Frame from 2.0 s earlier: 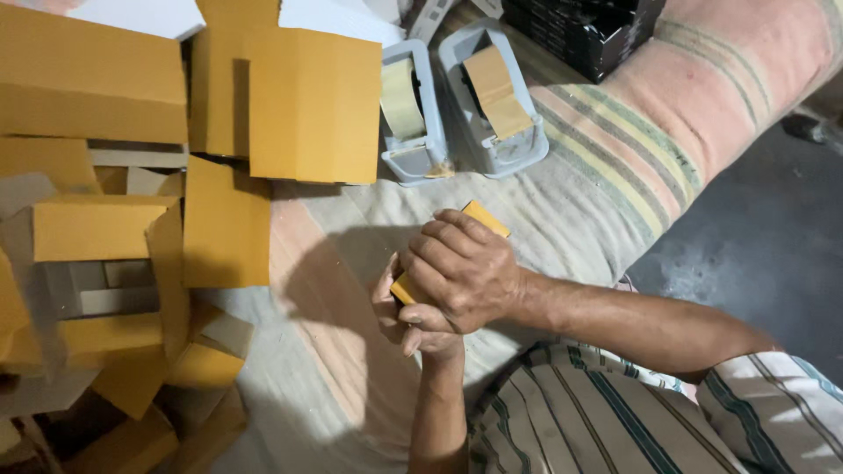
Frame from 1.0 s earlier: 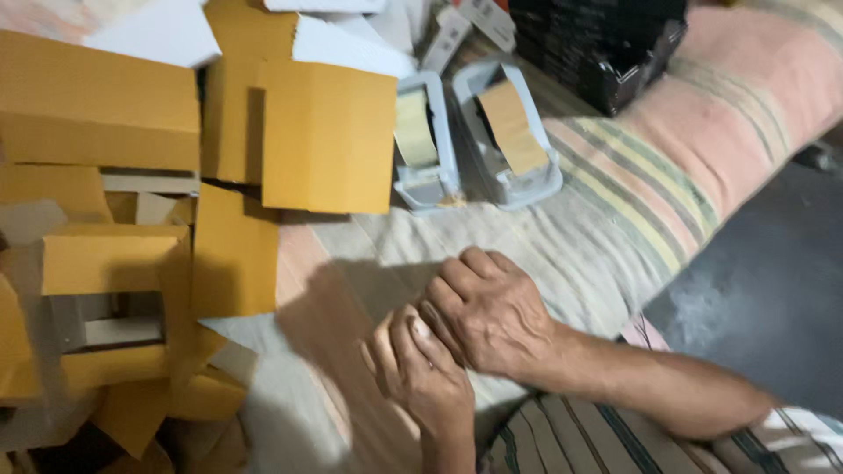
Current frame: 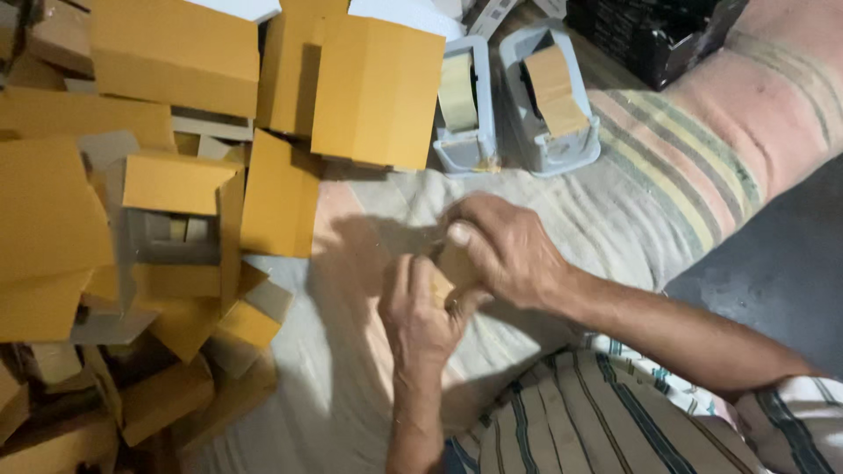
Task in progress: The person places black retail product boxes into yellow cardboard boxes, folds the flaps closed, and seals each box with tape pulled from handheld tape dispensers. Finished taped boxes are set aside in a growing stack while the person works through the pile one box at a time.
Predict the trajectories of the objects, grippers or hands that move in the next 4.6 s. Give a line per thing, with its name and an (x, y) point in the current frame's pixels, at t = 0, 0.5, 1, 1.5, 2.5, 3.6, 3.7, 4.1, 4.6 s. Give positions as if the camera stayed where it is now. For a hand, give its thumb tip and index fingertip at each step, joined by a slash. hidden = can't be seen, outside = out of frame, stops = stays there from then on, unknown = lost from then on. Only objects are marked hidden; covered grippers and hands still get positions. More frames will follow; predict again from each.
taped yellow cardboard box: (452, 273) (402, 285) (410, 278) (417, 273) (481, 253) (475, 241) (472, 239) (460, 264) (465, 260)
left hand: (474, 280)/(433, 259) (348, 346)/(364, 327) (342, 330)/(341, 304) (370, 293)/(369, 275) (440, 234)/(431, 240) (474, 290)/(447, 254) (470, 286)/(441, 245) (427, 248)/(403, 235) (428, 230)/(422, 236)
right hand: (453, 227)/(450, 220) (428, 293)/(428, 245) (378, 288)/(366, 240) (457, 262)/(461, 212) (489, 216)/(499, 204) (525, 281)/(512, 217) (529, 270)/(506, 211) (463, 231)/(489, 196) (438, 241)/(455, 241)

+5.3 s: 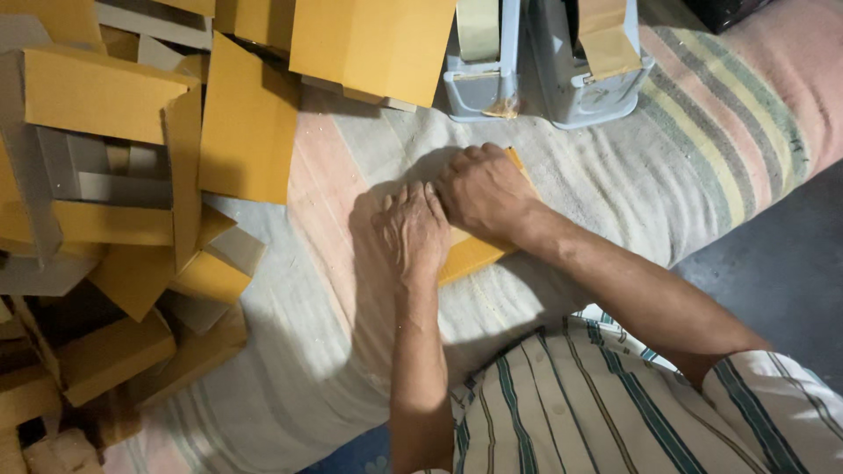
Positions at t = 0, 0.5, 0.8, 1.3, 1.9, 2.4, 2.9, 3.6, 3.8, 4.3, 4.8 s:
left hand: (429, 188)/(423, 191) (429, 187)/(420, 187) (429, 188)/(420, 191) (430, 191)/(425, 193) (432, 212)/(403, 186) (409, 239)/(383, 210) (448, 271)/(415, 222) (448, 284)/(407, 229) (440, 283)/(401, 233) (432, 296)/(424, 236) (471, 163)/(456, 145)
right hand: (437, 199)/(454, 193) (442, 197)/(460, 192) (444, 197)/(459, 192) (433, 203)/(444, 191) (459, 185)/(466, 128) (498, 201)/(499, 147) (481, 262)/(476, 186) (528, 212)/(490, 171) (504, 245)/(498, 170) (413, 370)/(385, 332) (428, 204)/(427, 183)

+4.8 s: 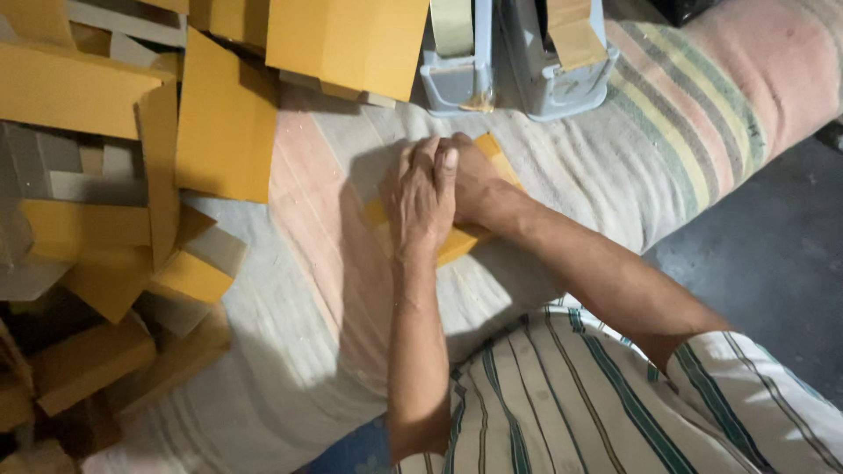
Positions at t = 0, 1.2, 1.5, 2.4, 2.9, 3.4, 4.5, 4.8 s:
taped yellow cardboard box: (448, 201) (443, 204) (457, 211) outside outside outside hidden hidden
yellow cardboard box with open flaps: (346, 45) (346, 45) (346, 45) (346, 45) (346, 45) (346, 45) outside (332, 52)
left hand: (448, 153)/(433, 137) (392, 243)/(362, 219) (398, 242)/(378, 231) (484, 200)/(477, 184) (492, 192)/(484, 175) (491, 192)/(483, 175) outside (272, 187)/(281, 165)
right hand: (407, 197)/(406, 177) (494, 225)/(498, 141) (525, 199)/(535, 146) outside outside outside (474, 185)/(472, 172) (508, 161)/(496, 150)

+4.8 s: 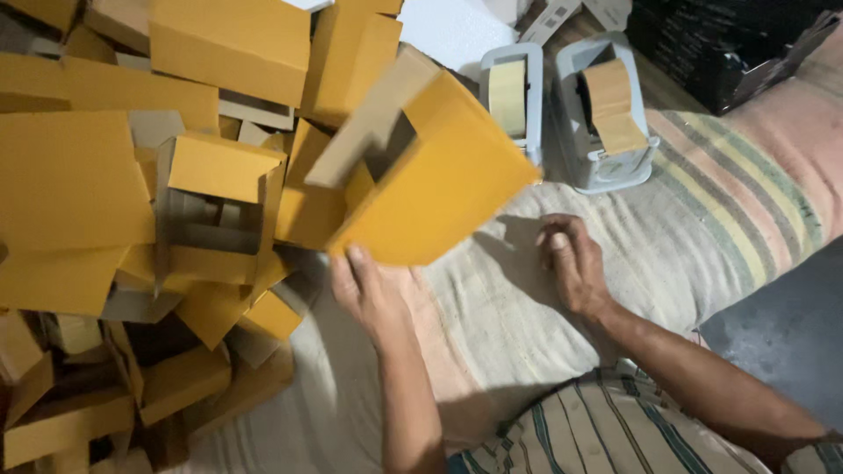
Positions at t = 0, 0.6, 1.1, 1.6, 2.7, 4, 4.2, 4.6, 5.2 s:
yellow cardboard box with open flaps: (428, 169) (490, 297) (503, 295) (496, 289) (480, 274) (461, 269) (464, 280) (481, 282) (496, 288)
left hand: (359, 252)/(367, 234) (432, 355)/(408, 336) (433, 354)/(437, 325) (444, 321)/(431, 304) (428, 265)/(402, 270) (407, 262)/(405, 240) (410, 267)/(411, 248) (391, 252)/(397, 239) (401, 243)/(411, 233)
right hand: (558, 234)/(547, 223) (534, 274)/(526, 247) (538, 277)/(538, 247) (537, 275)/(534, 246) (497, 257)/(507, 200) (517, 221)/(518, 180) (527, 127)/(521, 90) outside (435, 15)/outside

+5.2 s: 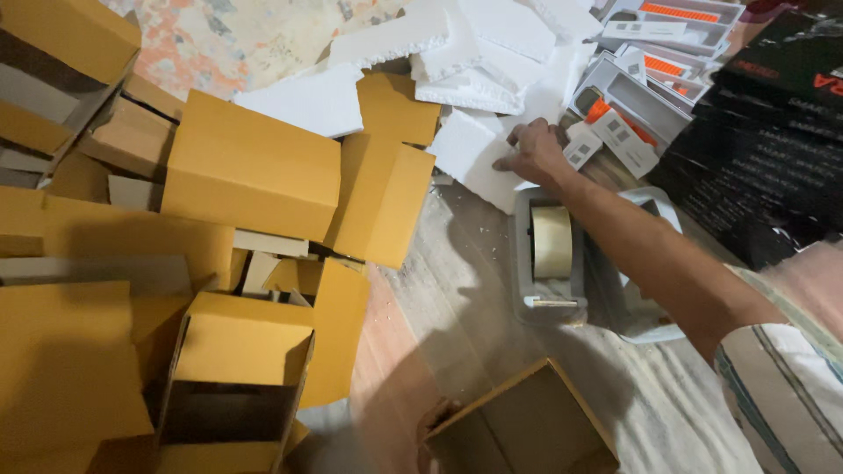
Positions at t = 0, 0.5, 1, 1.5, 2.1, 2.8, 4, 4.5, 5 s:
yellow cardboard box with open flaps: (524, 428) (529, 438) (534, 455) (522, 463) (537, 450) (525, 428) outside (533, 456) (553, 472)
white foam sheet: (479, 158) (573, 260) (529, 442) (527, 439) (541, 425) (516, 420) (538, 441) stops
black ULTRA smartwatch box: (797, 68) (797, 68) (797, 68) (797, 68) (797, 68) (797, 68) (797, 68) (805, 56) (713, 343)
left hand: (433, 400)/(438, 377) (449, 432)/(452, 392) (442, 455)/(447, 406) outside/(514, 456) outside/(545, 422) (533, 428)/(532, 402) (553, 469)/(558, 427) outside outside
right hand: (479, 164)/(501, 134) (576, 236)/(543, 216) (490, 457)/(480, 422) (477, 398)/(495, 392) (599, 428)/(593, 399) (607, 423)/(601, 402) (807, 292)/(829, 261) outside (842, 454)/(751, 314)

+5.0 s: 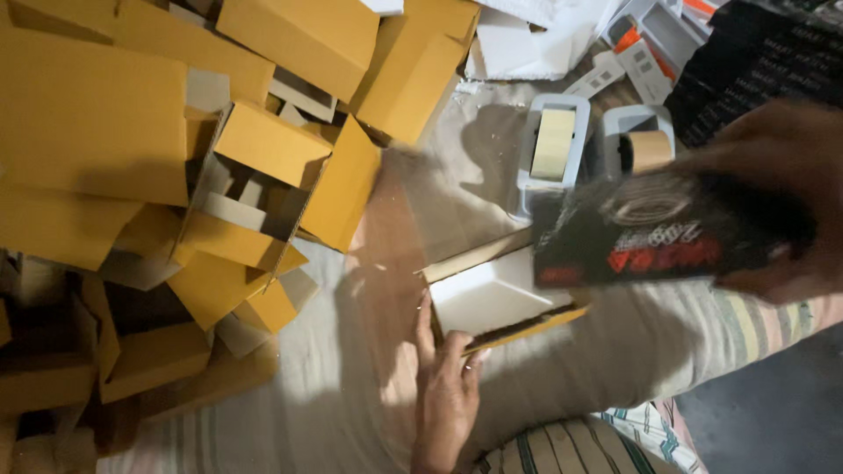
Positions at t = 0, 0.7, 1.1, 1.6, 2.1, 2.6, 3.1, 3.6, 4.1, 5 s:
yellow cardboard box with open flaps: (501, 292) (489, 294) (501, 297) (503, 291) (499, 289) (480, 315) (532, 299) (533, 297) (536, 299) (538, 307)
black ULTRA smartwatch box: (665, 230) (485, 293) (510, 289) (524, 284) (513, 284) (496, 312) (545, 297) (547, 297) (543, 300) (541, 309)
left hand: (480, 350)/(470, 339) (472, 340)/(454, 318) (549, 317)/(529, 232) (559, 317)/(545, 247) (543, 307)/(545, 249) (534, 318)/(530, 267) (575, 302)/(579, 293) (562, 300)/(580, 287) (546, 317)/(570, 296) (518, 326)/(508, 294)
right hand: (730, 277)/(686, 152) (500, 277)/(479, 235) (540, 251)/(513, 199) (569, 289)/(563, 249) (577, 276)/(572, 247) (546, 293)/(551, 281) (606, 305)/(620, 307) (607, 301)/(621, 304) (617, 299)/(623, 276) (586, 356)/(578, 313)

